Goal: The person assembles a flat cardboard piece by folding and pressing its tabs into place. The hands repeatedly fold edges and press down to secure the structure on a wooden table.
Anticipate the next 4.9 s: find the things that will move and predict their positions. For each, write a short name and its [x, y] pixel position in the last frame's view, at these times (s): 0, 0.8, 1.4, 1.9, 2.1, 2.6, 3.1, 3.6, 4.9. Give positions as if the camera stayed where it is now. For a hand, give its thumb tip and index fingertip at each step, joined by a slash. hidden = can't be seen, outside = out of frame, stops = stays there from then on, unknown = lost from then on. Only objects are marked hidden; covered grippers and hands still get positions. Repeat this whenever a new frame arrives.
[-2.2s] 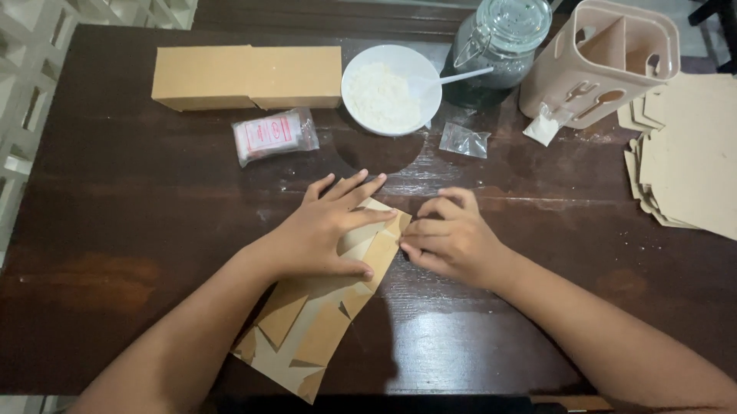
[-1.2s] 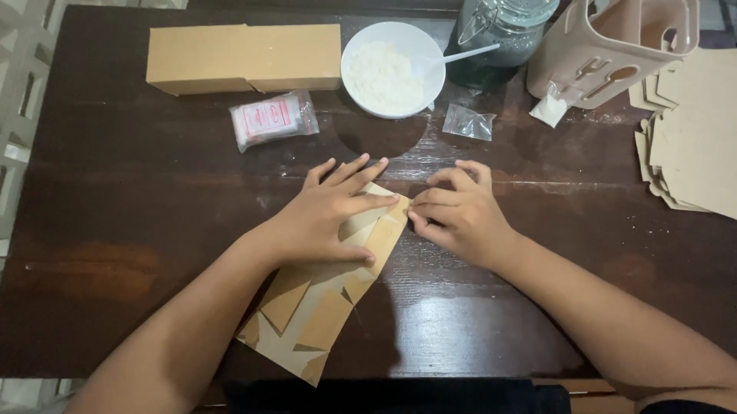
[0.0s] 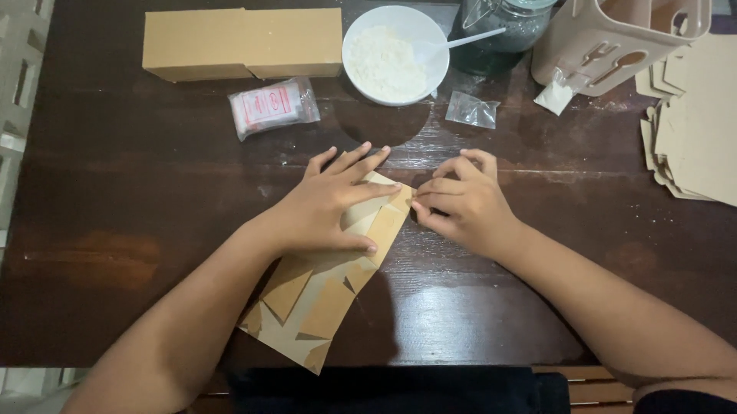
right hand: [412, 204]/[418, 205] [410, 203]/[417, 205] [411, 221]/[414, 220] [408, 220]/[412, 220] [413, 205]/[416, 203] [404, 220]/[404, 216] [403, 226]/[403, 222] [402, 232]/[403, 227] [404, 225]/[408, 224]

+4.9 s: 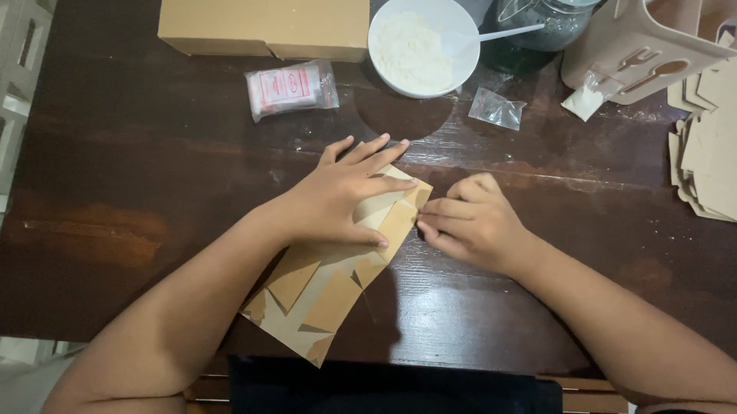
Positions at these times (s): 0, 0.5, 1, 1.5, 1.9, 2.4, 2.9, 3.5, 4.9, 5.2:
right hand: [419, 223]/[423, 223] [421, 220]/[423, 220] [424, 207]/[428, 208] [431, 197]/[435, 200] [433, 198]/[433, 199] [426, 210]/[428, 210] [423, 222]/[426, 220] [425, 209]/[428, 209] stops

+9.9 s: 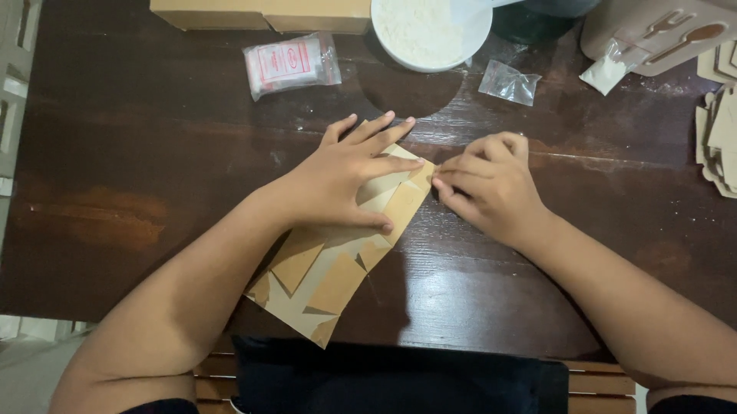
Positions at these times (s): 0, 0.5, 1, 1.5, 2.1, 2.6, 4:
left hand: [395, 237]/[421, 171] [395, 237]/[421, 170] [395, 237]/[420, 171] [397, 238]/[422, 170] [396, 236]/[421, 170] [393, 233]/[422, 154] [358, 152]/[363, 124]
right hand: [433, 180]/[438, 180] [429, 196]/[435, 196] [427, 194]/[435, 197] [435, 180]/[440, 182] [427, 201]/[431, 202] [429, 194]/[428, 188] [430, 195]/[436, 171]

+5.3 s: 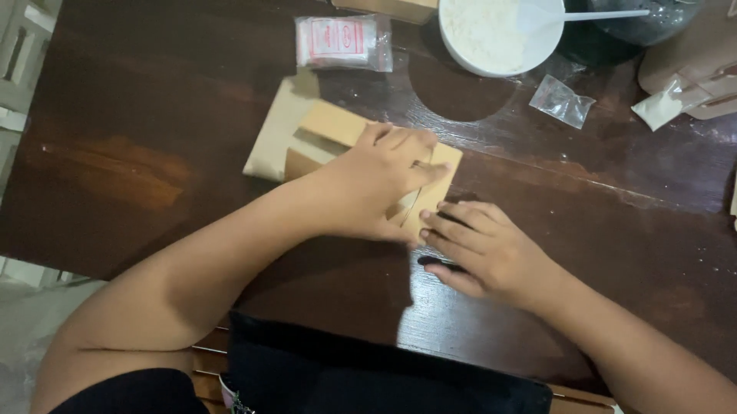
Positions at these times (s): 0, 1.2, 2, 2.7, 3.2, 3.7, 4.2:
flat brown cardboard box blank: [349, 164] [368, 154] [367, 166] [367, 166] [370, 165] stops
left hand: [412, 245]/[439, 172] [443, 254]/[474, 158] [463, 155]/[476, 156] [467, 140]/[461, 121] [470, 136]/[471, 104] [472, 145]/[473, 112] [463, 138]/[473, 120]
right hand: [424, 267]/[426, 239] [469, 216]/[458, 193] [461, 240]/[451, 217] [450, 268]/[434, 229] [457, 248]/[445, 216] [463, 245]/[452, 214] [480, 196]/[468, 164]

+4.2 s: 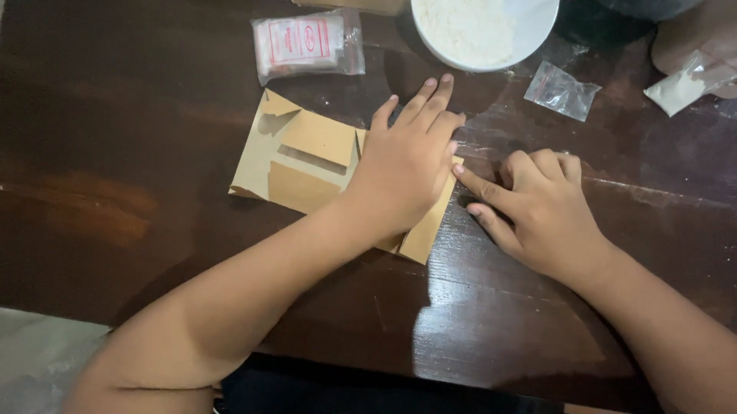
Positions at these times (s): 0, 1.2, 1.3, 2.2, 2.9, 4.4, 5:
left hand: [449, 143]/[460, 120] [444, 153]/[459, 115] [443, 155]/[458, 116] [452, 163]/[461, 114] [449, 152]/[461, 115] stops
right hand: [473, 205]/[457, 170] [475, 216]/[463, 171] [465, 259]/[438, 209] [475, 210]/[452, 175] [467, 240]/[453, 202] [465, 230]/[457, 207] [460, 254]/[446, 225]

